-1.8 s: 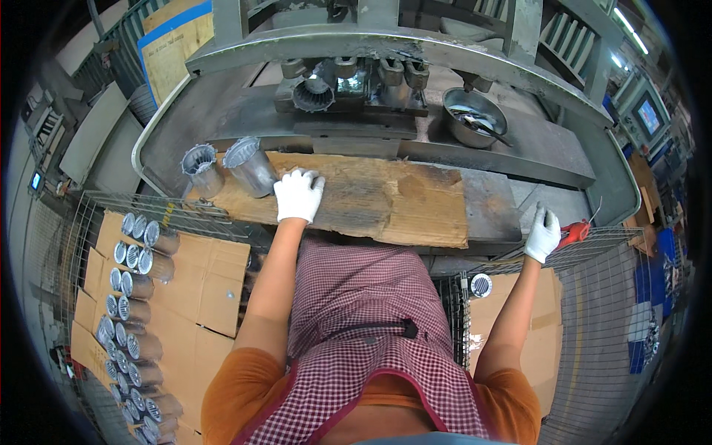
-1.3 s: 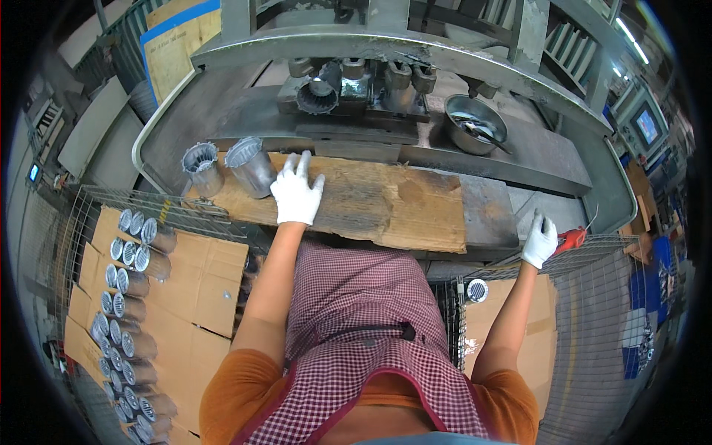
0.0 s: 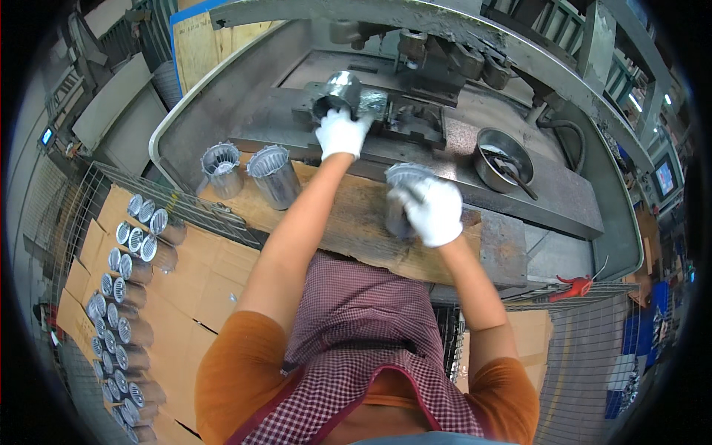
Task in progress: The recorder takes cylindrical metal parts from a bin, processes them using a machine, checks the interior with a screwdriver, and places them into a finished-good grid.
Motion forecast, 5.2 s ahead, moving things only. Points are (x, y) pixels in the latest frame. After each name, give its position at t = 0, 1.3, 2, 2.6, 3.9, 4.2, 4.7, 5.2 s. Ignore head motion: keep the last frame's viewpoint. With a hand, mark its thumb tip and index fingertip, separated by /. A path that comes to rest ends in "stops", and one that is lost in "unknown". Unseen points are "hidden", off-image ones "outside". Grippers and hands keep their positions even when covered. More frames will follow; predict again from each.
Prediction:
finned cylindrical metal housing: (405, 200) (400, 216) (400, 216) (400, 216) (440, 237) (440, 236) (409, 218) (391, 217)
finned cylindrical metal housing: (338, 97) (407, 100) (410, 118) stops
finned cylindrical metal housing: (274, 177) (279, 182) (310, 92) (312, 104) (320, 105) stops
red air blow gun: (575, 287) (575, 287) (575, 287) (578, 285) (463, 282) (461, 282) (514, 271) (580, 284)
left hand: (365, 116)/(346, 114) (311, 148)/(284, 155) (317, 99)/(313, 92) (344, 121)/(318, 111) (435, 254)/(443, 231) (434, 254)/(440, 231) (412, 242)/(397, 208) (319, 176)/(301, 161)
right hand: (396, 194)/(404, 188) (392, 133)/(404, 136) (551, 250)/(554, 247) (575, 287)/(589, 298) (448, 292)/(466, 289) (446, 292)/(465, 289) (498, 275)/(508, 268) (577, 275)/(592, 286)

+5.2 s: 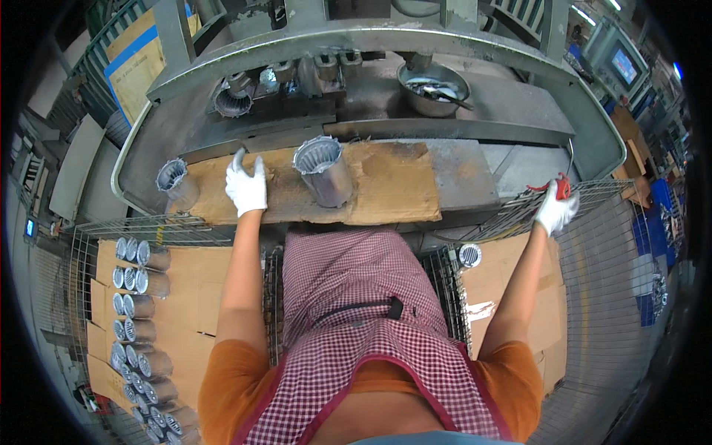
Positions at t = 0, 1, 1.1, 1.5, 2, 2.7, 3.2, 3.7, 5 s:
finned cylindrical metal housing: (324, 171) (324, 171) (324, 171) (324, 171) (324, 171) (346, 182) (396, 233) (477, 279) (475, 283)
dark-handled brush: (451, 99) (451, 99) (450, 99) (392, 86) (377, 50) (446, 96) stops
left hand: (260, 160)/(241, 152) (273, 168)/(266, 168) (273, 168)/(267, 168) (275, 168)/(268, 168) (272, 167)/(266, 167) (355, 218)/(327, 192) (392, 289)/(374, 243) (367, 204)/(348, 165) (236, 157)/(217, 147)
right hand: (554, 180)/(576, 187) (465, 111)/(487, 97) (453, 109)/(472, 96) (410, 107)/(416, 93) (369, 44)/(380, 46) (455, 104)/(472, 94) (450, 209)/(439, 195) (493, 278)/(488, 267) (515, 157)/(524, 159)

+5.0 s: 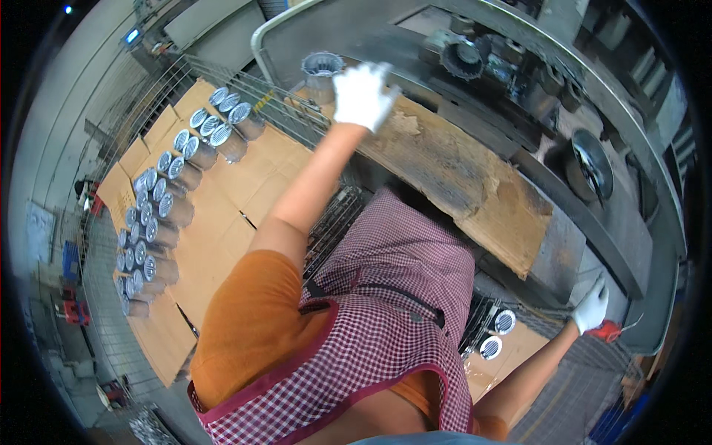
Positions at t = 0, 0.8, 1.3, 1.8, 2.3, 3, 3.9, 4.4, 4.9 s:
finned cylindrical metal housing: (323, 78) (403, 121) (402, 115) stops
finned cylindrical metal housing: (246, 120) (246, 120) (246, 120) (249, 120) (255, 129) (272, 145) (271, 136) (343, 58) (345, 74)
finned cylindrical metal housing: (228, 142) (228, 142) (228, 142) (223, 138) (230, 154) (254, 168) (241, 155) (310, 71) (291, 69)
left hand: (399, 92)/(387, 71) (381, 100)/(388, 96) (372, 112)/(376, 97) (248, 112)/(231, 111) (259, 139)/(252, 140) (249, 148)/(247, 129) (237, 132)/(241, 126) (316, 47)/(322, 47) (338, 74)/(338, 66)

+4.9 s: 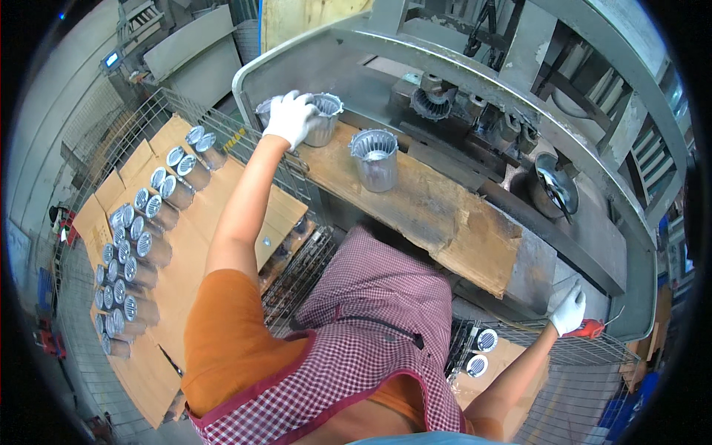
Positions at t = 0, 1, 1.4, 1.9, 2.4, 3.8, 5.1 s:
finned cylindrical metal housing: (493, 131) (493, 131) (493, 131) (493, 131) (493, 131) (493, 131) (508, 126)
left hand: (314, 119)/(314, 111) (332, 144)/(332, 133) (334, 145)/(334, 136) (339, 166)/(341, 151) (364, 174)/(356, 163) (355, 160)/(353, 155) (340, 144)/(342, 139)
right hand: (578, 282)/(578, 292) (574, 279)/(566, 288) (574, 279)/(565, 289) (574, 280)/(567, 287) (571, 290)/(573, 293) (577, 284)/(571, 297) (510, 140)/(518, 138)

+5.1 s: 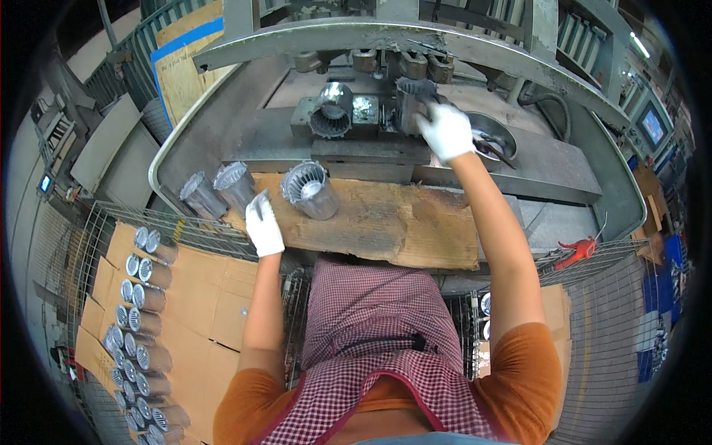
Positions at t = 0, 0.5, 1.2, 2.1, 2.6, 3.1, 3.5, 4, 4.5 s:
finned cylindrical metal housing: (414, 106) (409, 162) (395, 207) (395, 207) (395, 207) (395, 207) (395, 207) (395, 207) (450, 218)
finned cylindrical metal housing: (332, 111) (331, 107) (360, 113) (379, 102) (378, 111) stops
finned cylindrical metal housing: (309, 190) (309, 190) (309, 190) (313, 189) (290, 115) (294, 114) (291, 114) (297, 116) (297, 116)
red air blow gun: (580, 250) (580, 250) (580, 250) (580, 250) (580, 250) (580, 250) (580, 250) (583, 248) (491, 267)
left hand: (264, 197)/(265, 191) (349, 130)/(331, 130) (365, 120)/(355, 116) (338, 179)/(316, 189) (274, 113)/(281, 114) (322, 124)/(301, 124) (317, 131)/(298, 127) (347, 165)/(319, 138) (456, 235)/(470, 209)
right hand: (420, 120)/(428, 113) (397, 139)/(400, 129) (376, 147)/(391, 145) (380, 130)/(390, 131) (547, 211)/(551, 210) (549, 220)/(551, 223) (549, 218)/(553, 222) (574, 235)/(593, 241) (479, 269)/(486, 258)

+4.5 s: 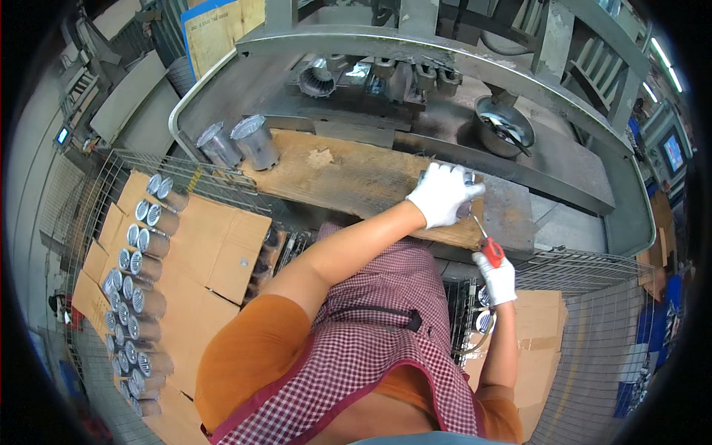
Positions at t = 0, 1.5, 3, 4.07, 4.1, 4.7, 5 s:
finned cylindrical metal housing: (458, 194) (419, 183) (395, 174) (395, 174) (395, 174) (410, 198) (428, 235)
red air blow gun: (493, 253) (487, 225) (583, 254) stops
dark-handled brush: (512, 138) (512, 138) (512, 139) (519, 119) (518, 125) (516, 142) (516, 142)
left hand: (461, 212)/(479, 188) (431, 210)/(422, 174) (338, 155)/(329, 154) (333, 146)/(324, 139) (335, 145)/(327, 135) (403, 229)/(392, 205) (410, 262)/(404, 241)
right hand: (481, 252)/(489, 243) (473, 234)/(483, 229) (514, 148)/(529, 143) (531, 108)/(535, 108) (530, 119)/(535, 119) (527, 160)/(545, 157) (498, 219)/(503, 211)

